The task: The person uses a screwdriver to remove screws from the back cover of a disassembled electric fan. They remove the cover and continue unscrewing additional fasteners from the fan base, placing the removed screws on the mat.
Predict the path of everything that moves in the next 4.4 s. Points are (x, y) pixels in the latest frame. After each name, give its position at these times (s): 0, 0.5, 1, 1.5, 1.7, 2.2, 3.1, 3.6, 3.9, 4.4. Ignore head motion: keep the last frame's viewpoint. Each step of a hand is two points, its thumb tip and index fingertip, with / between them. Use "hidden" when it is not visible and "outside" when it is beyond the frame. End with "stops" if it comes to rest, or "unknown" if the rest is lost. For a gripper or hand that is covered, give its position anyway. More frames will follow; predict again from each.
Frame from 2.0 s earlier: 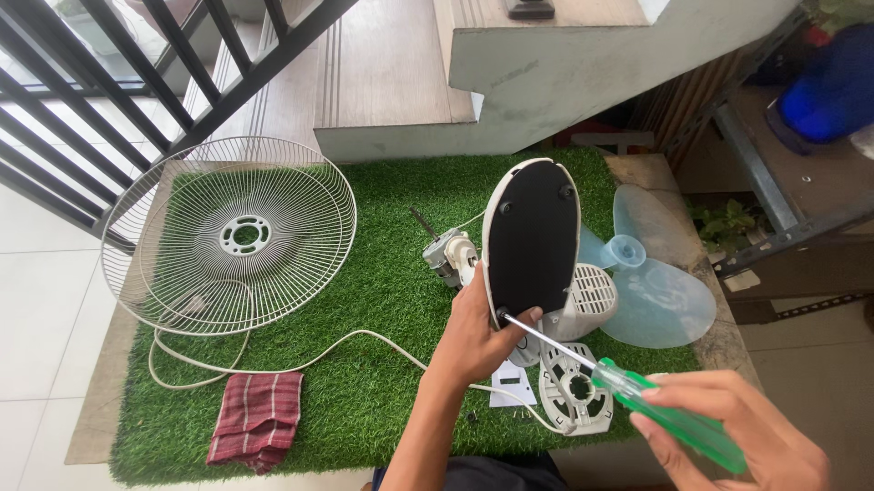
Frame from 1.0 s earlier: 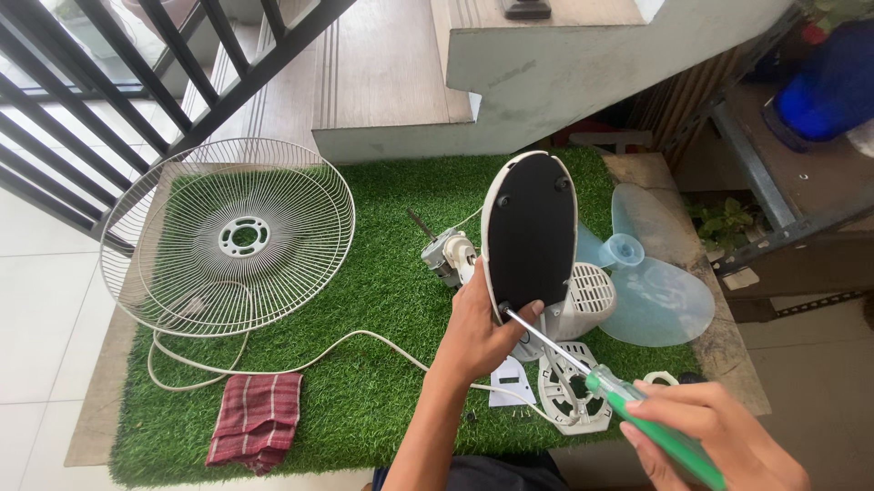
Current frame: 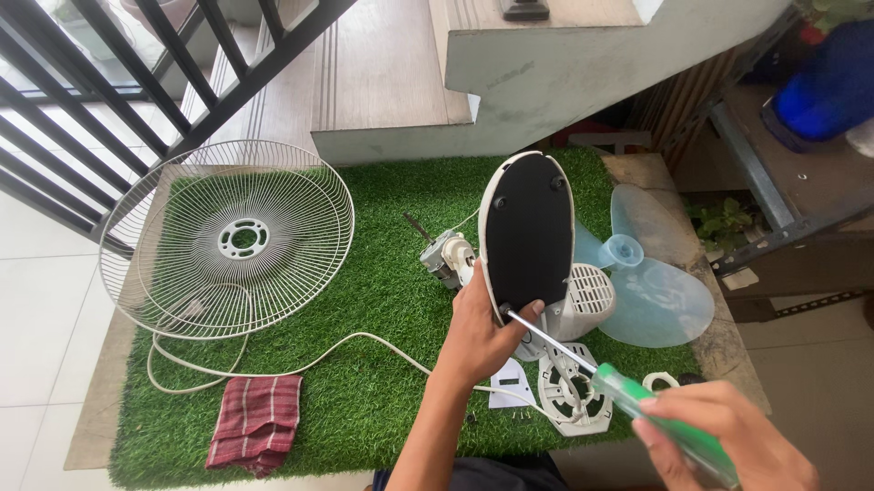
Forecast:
green-handled screwdriver: (619, 389) (622, 388) (621, 390) (621, 390) (623, 386) (623, 392) (624, 390) (628, 396) (631, 395) (637, 401)
right hand: (644, 412)/(652, 388) (648, 412)/(652, 384) (642, 410)/(655, 380) (641, 411)/(651, 385) (660, 403)/(660, 383) (650, 413)/(660, 388) (656, 425)/(662, 392) (657, 423)/(671, 388) (671, 416)/(675, 392) (662, 427)/(667, 401)

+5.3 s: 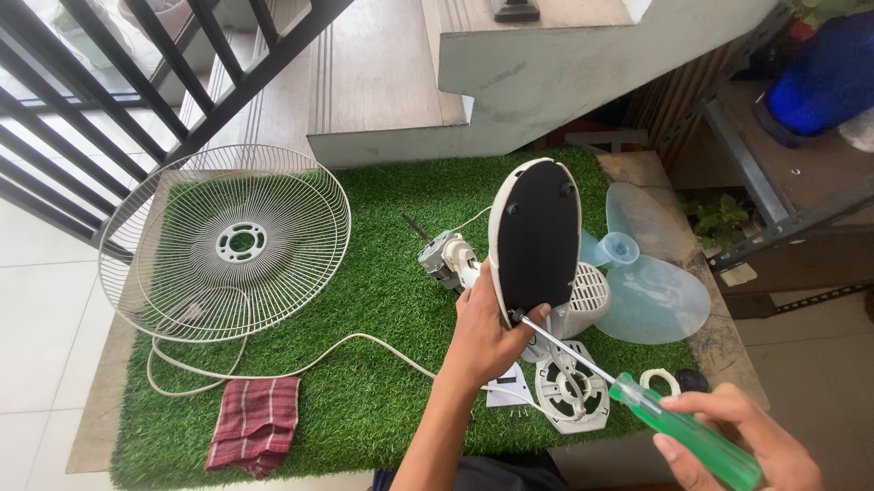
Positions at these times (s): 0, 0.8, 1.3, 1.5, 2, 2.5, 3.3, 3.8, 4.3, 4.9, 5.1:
green-handled screwdriver: (636, 398) (592, 382) (586, 388) (571, 389) (530, 399) (508, 407) (483, 428) (484, 384) (462, 330) (449, 326) (449, 326)
white fan base with black bottom: (535, 251) (530, 255) (459, 242) (359, 245) (272, 324) (275, 367) (278, 377) stops
small black rubber foot with screw: (518, 315) (519, 316) (527, 331) (513, 338) (467, 349) (438, 364) (390, 403) (366, 412) (396, 432) (416, 422) (427, 422)
left hand: (544, 312)/(515, 250) (545, 315)/(519, 258) (481, 297)/(462, 265) (387, 287)/(385, 267) (251, 339)/(282, 312) (256, 390)/(251, 375) (405, 419)/(403, 394) (368, 422)/(375, 408) (397, 439)/(400, 428) (418, 431)/(426, 418) (440, 441)/(443, 425)
right hand: (664, 430)/(675, 396) (641, 402)/(613, 390) (634, 406)/(606, 395) (620, 408)/(593, 396) (576, 412)/(549, 404) (553, 416)/(528, 410) (530, 425)/(510, 426) (517, 403)/(507, 393) (467, 354)/(478, 349) (441, 444)/(440, 428) (446, 446)/(449, 431)

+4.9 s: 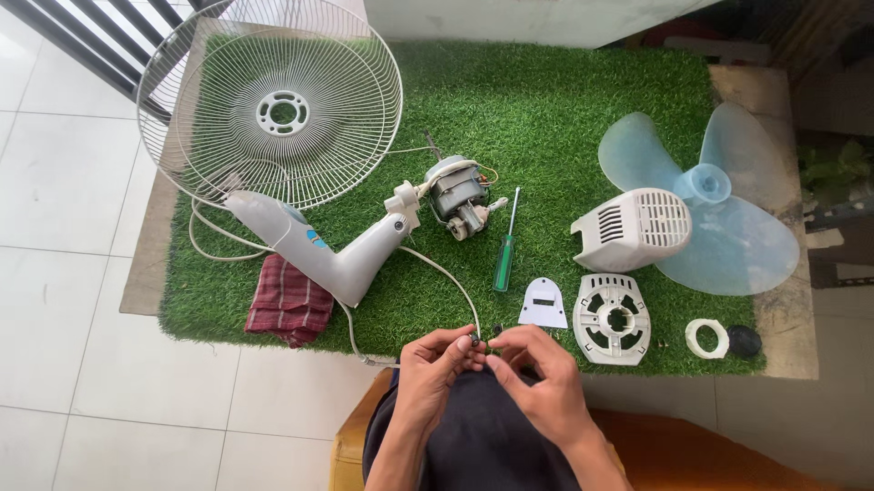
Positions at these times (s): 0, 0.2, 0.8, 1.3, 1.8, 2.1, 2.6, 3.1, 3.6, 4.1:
small black rubber foot with screw: (475, 340) (491, 346) (505, 364) (503, 363) stops
left hand: (466, 341)/(474, 328) (487, 353)/(491, 337) (499, 368)/(503, 362) (499, 364)/(502, 359) (498, 358)/(501, 358) (499, 358)/(500, 358) (497, 351)/(495, 354) (496, 347)/(494, 349) (496, 345)/(494, 354) (501, 347)/(504, 350)
right hand: (492, 359)/(493, 344) (496, 361)/(502, 348) (507, 381)/(510, 365) (506, 376)/(511, 365) (505, 374)/(507, 369) (505, 373)/(508, 371) (501, 368)/(503, 363) (501, 365)/(501, 361) (501, 365)/(502, 359) (506, 365)/(509, 363)

